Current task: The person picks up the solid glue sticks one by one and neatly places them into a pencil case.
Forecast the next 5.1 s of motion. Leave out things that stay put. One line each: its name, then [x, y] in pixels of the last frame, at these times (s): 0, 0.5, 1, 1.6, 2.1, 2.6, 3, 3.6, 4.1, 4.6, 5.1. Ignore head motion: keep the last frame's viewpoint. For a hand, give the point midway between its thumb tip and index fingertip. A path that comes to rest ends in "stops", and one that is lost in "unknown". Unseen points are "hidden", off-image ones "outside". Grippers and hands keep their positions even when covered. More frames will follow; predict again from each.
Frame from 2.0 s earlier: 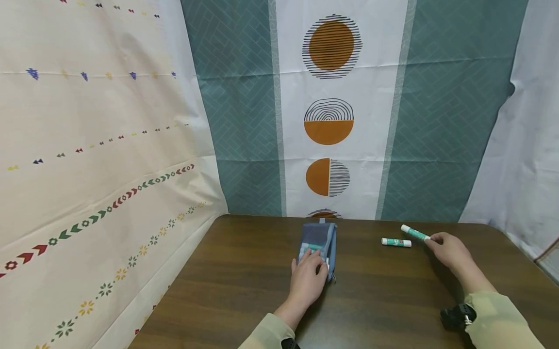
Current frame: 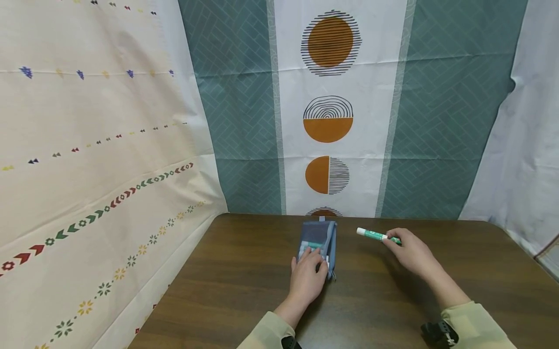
green and white glue stick: [372, 235] [359, 240] [349, 241] [337, 242] [330, 242] [322, 241] [320, 242] stops
right hand: [383, 240] [370, 245] [359, 245] [346, 245] [338, 243] [331, 244] stops

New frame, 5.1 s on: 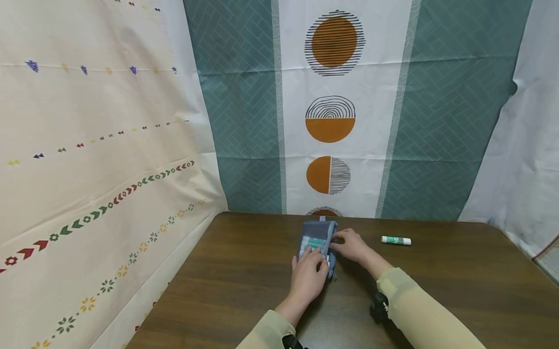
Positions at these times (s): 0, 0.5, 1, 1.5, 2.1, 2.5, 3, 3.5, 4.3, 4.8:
right hand: [329, 242] [335, 239] [345, 236] [362, 234] [385, 236] [399, 237] [406, 239] [407, 241] [408, 244] [408, 246]

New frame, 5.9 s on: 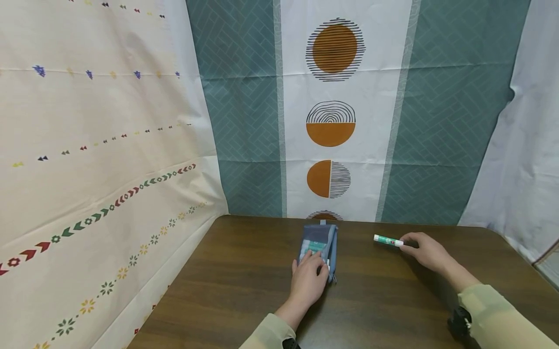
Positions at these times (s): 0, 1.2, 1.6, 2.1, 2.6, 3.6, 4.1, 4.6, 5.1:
green and white glue stick: [389, 241] [355, 242] [348, 242] [341, 242] [334, 241] [325, 241] [322, 240] stops
right hand: [399, 248] [364, 246] [358, 247] [350, 247] [343, 246] [335, 243] stops

